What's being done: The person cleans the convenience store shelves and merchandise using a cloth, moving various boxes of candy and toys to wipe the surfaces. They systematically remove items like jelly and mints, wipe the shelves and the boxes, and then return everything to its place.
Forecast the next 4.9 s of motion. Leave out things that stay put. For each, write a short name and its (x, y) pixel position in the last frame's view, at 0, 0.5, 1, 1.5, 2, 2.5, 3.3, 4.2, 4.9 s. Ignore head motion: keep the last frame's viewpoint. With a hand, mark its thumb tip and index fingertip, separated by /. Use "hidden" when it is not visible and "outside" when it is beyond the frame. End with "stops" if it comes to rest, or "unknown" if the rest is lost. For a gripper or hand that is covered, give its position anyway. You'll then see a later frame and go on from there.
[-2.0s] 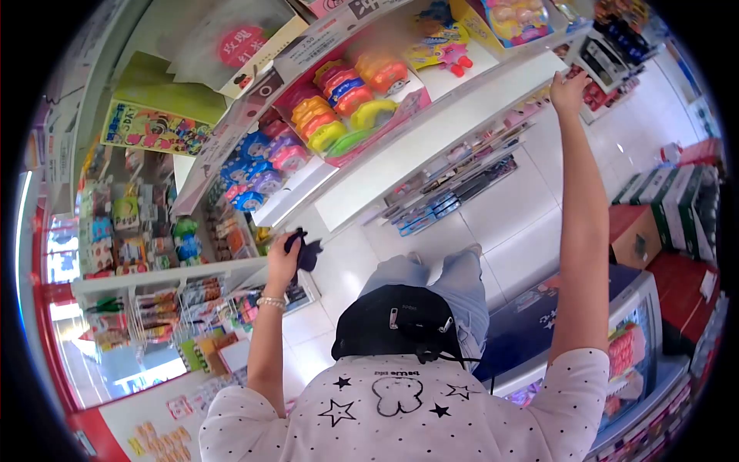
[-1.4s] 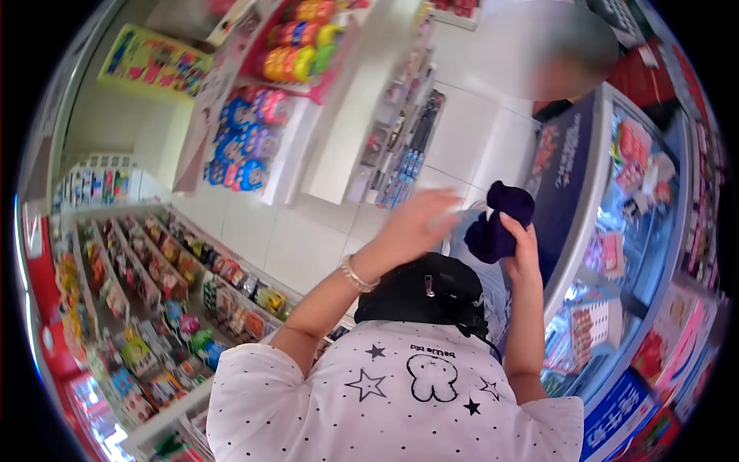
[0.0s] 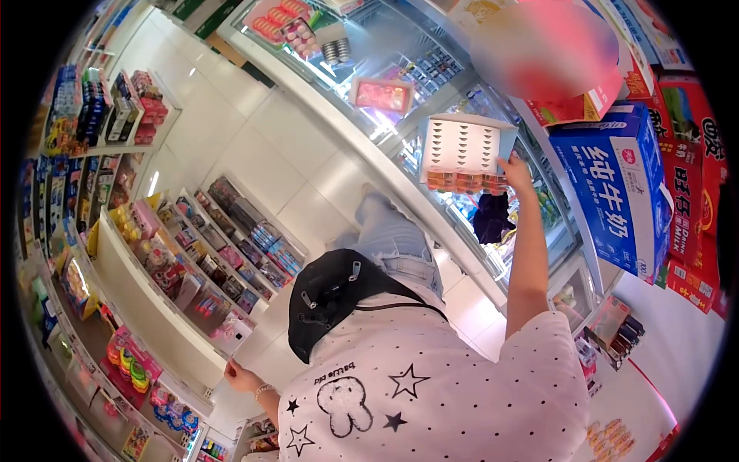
dark purple cloth: (492, 218) (492, 218) (492, 218) (492, 218) (492, 218) (493, 208) (454, 79) hidden (149, 312)
wide blue lollipop display box: (466, 155) (460, 155) (456, 154) (418, 168) (394, 124) (243, 100) (235, 194) (227, 171) (143, 333)
left hand: (231, 360)/(232, 363) (227, 360)/(228, 362) (228, 359)/(228, 361) (318, 228)/(277, 180) (309, 153)/(332, 141) (158, 182)/(196, 146) (165, 260)/(198, 223) (152, 268)/(179, 216) (159, 392)/(154, 361)
right hand: (497, 159)/(500, 158) (501, 156)/(498, 153) (499, 161)/(496, 153) (474, 155)/(471, 157) (481, 129)/(478, 137) (481, 212)/(500, 199) (394, 131)/(419, 49) (281, 188)/(253, 206) (154, 305)/(135, 270)

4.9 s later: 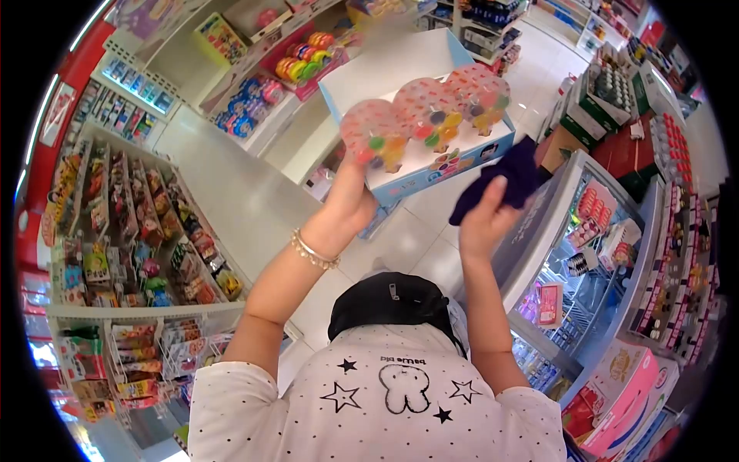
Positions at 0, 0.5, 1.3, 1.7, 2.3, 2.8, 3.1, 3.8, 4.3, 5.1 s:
dark purple cloth: (501, 180) (358, 217) (414, 178) (455, 183) (332, 184) (343, 185) (341, 185) (317, 179) (353, 157) (412, 85)
wide blue lollipop display box: (418, 121) (378, 112) (369, 127) (340, 165) (260, 220) (248, 184) (263, 166) (315, 121) (354, 94) (410, 41)
left hand: (371, 132)/(393, 130) (331, 136)/(353, 137) (326, 151)/(344, 146) (298, 198)/(316, 193) (241, 251)/(251, 245) (235, 212)/(243, 206) (246, 185)/(252, 179) (289, 140)/(281, 139) (327, 104)/(329, 103) (388, 43)/(381, 45)
right hand: (496, 180)/(518, 164) (375, 242)/(368, 207) (423, 194)/(429, 162) (480, 174)/(466, 159) (327, 169)/(332, 175) (343, 168)/(349, 176) (346, 170)/(350, 180) (319, 169)/(326, 175) (343, 148)/(357, 138) (405, 79)/(416, 72)

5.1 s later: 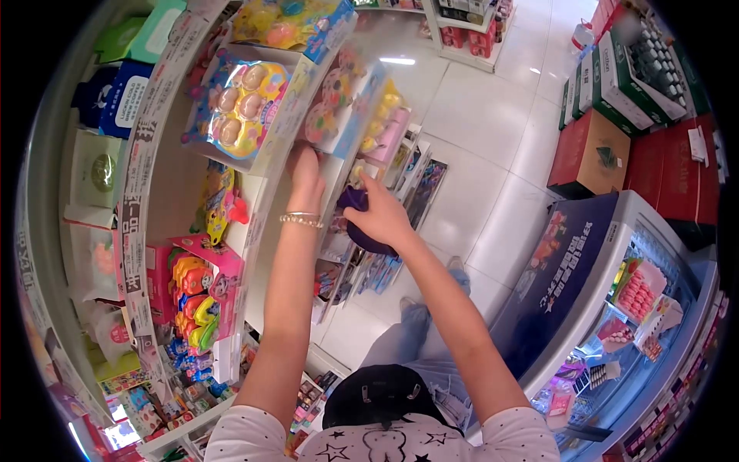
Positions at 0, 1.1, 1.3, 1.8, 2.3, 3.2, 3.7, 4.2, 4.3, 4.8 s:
dark purple cloth: (361, 222) (327, 245) (329, 249) (357, 259) (359, 363) (485, 443) (517, 452) (525, 441) (524, 437) (525, 433)
left hand: (304, 131)/(298, 130) (311, 149)/(311, 147) (309, 208)/(305, 200) (272, 345)/(255, 352) (263, 331)/(271, 329) (393, 427)/(390, 420) (561, 406)/(567, 397) (590, 371)/(590, 362) (589, 366)/(590, 358) (586, 340)/(587, 336)
right hand: (348, 213)/(366, 172) (311, 233)/(351, 196) (310, 231)/(350, 197) (328, 251)/(340, 237) (339, 354)/(350, 347) (499, 444)/(497, 429) (531, 452)/(526, 443) (539, 436)/(533, 428) (540, 433)/(532, 425) (539, 400)/(524, 401)

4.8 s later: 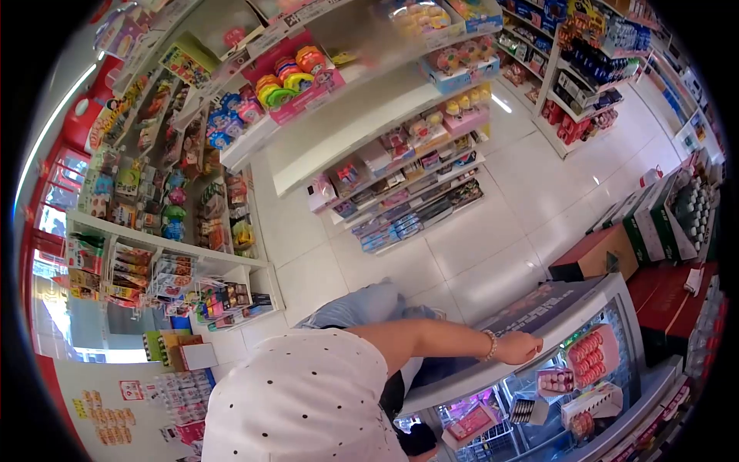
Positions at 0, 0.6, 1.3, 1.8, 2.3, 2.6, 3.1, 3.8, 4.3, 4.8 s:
left hand: (534, 352)/(536, 351) (429, 152)/(430, 145) (457, 250)/(486, 219) (534, 226)/(532, 205) (574, 295)/(585, 291) (564, 387)/(561, 380) (589, 402)/(588, 396) (571, 400)/(578, 396) (574, 407)/(578, 397) (593, 403)/(593, 396)
right hand: (448, 415)/(434, 406) (461, 391)/(445, 387) (464, 390)/(447, 386) (465, 394)/(448, 391) (441, 433)/(428, 424) (430, 439)/(418, 433) (432, 442)/(421, 437) (430, 441)/(421, 437) (430, 442)/(420, 438) (420, 448)/(418, 440)

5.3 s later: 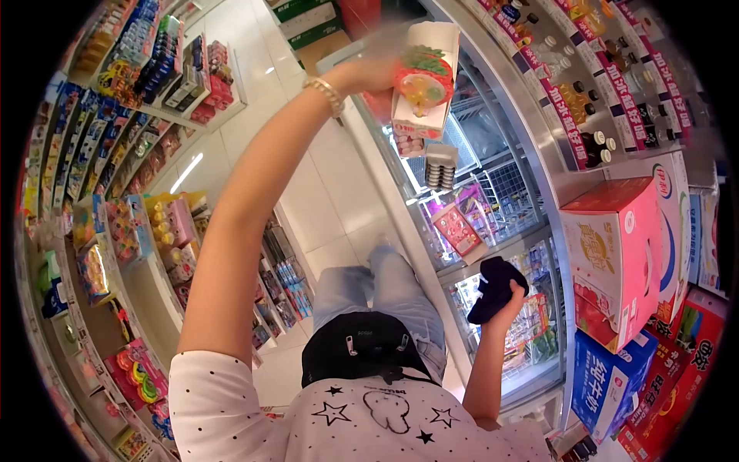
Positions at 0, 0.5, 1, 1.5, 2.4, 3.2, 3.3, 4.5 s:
dark purple cloth: (495, 289) (362, 310) (257, 385) (253, 331) (240, 345) (171, 337) (169, 334) (111, 276)
narrow white strawberry lollipop box: (424, 81) (303, 175) (224, 289) (224, 369) (167, 342) (160, 317) (161, 314) (170, 313)
left hand: (418, 85)/(422, 78) (252, 198)/(303, 221) (210, 331)/(223, 287) (202, 390)/(217, 355) (186, 356)/(180, 348) (169, 338)/(168, 324) (168, 336)/(170, 321) (175, 342)/(183, 326)
right hand: (514, 281)/(506, 267) (356, 329)/(363, 280) (260, 388)/(248, 368) (212, 302)/(200, 302) (218, 325)/(216, 340) (178, 338)/(164, 336) (174, 335)/(162, 333) (119, 282)/(108, 273)

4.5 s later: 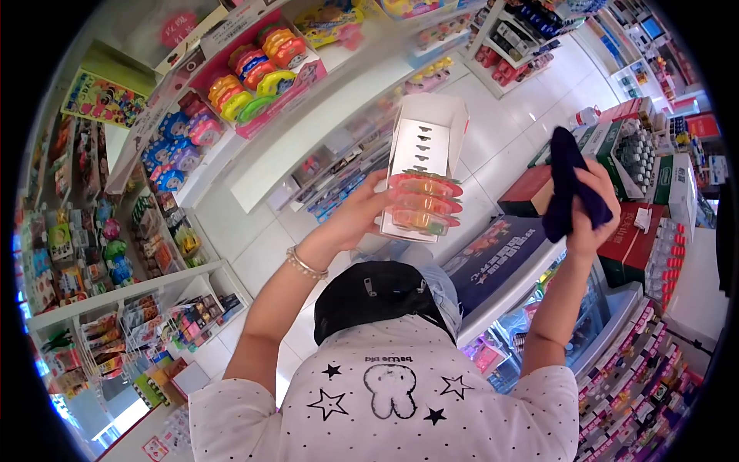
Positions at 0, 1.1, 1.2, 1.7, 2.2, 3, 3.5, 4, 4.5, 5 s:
dark purple cloth: (570, 185) (478, 205) (478, 209) (455, 227) (396, 236) (263, 217) (342, 144) (424, 112) (436, 149) (434, 155)
narrow white strawberry lollipop box: (424, 167) (233, 251) (228, 250) (217, 210) (215, 209) (201, 201) (311, 113) (369, 72) (364, 68) (386, 62)
left hand: (397, 190)/(398, 178) (220, 270)/(228, 263) (219, 269)/(228, 262) (208, 214)/(221, 204) (209, 216)/(213, 209) (199, 205)/(180, 202) (282, 121)/(269, 116) (350, 65)/(339, 61) (354, 66)/(352, 69) (378, 61)/(378, 63)
right hand: (567, 206)/(568, 170) (486, 203)/(480, 186) (485, 207)/(478, 191) (461, 225)/(456, 208) (400, 237)/(388, 208) (249, 217)/(241, 196) (328, 135)/(329, 113) (421, 101)/(424, 82) (435, 139)/(436, 124) (433, 146)/(434, 130)

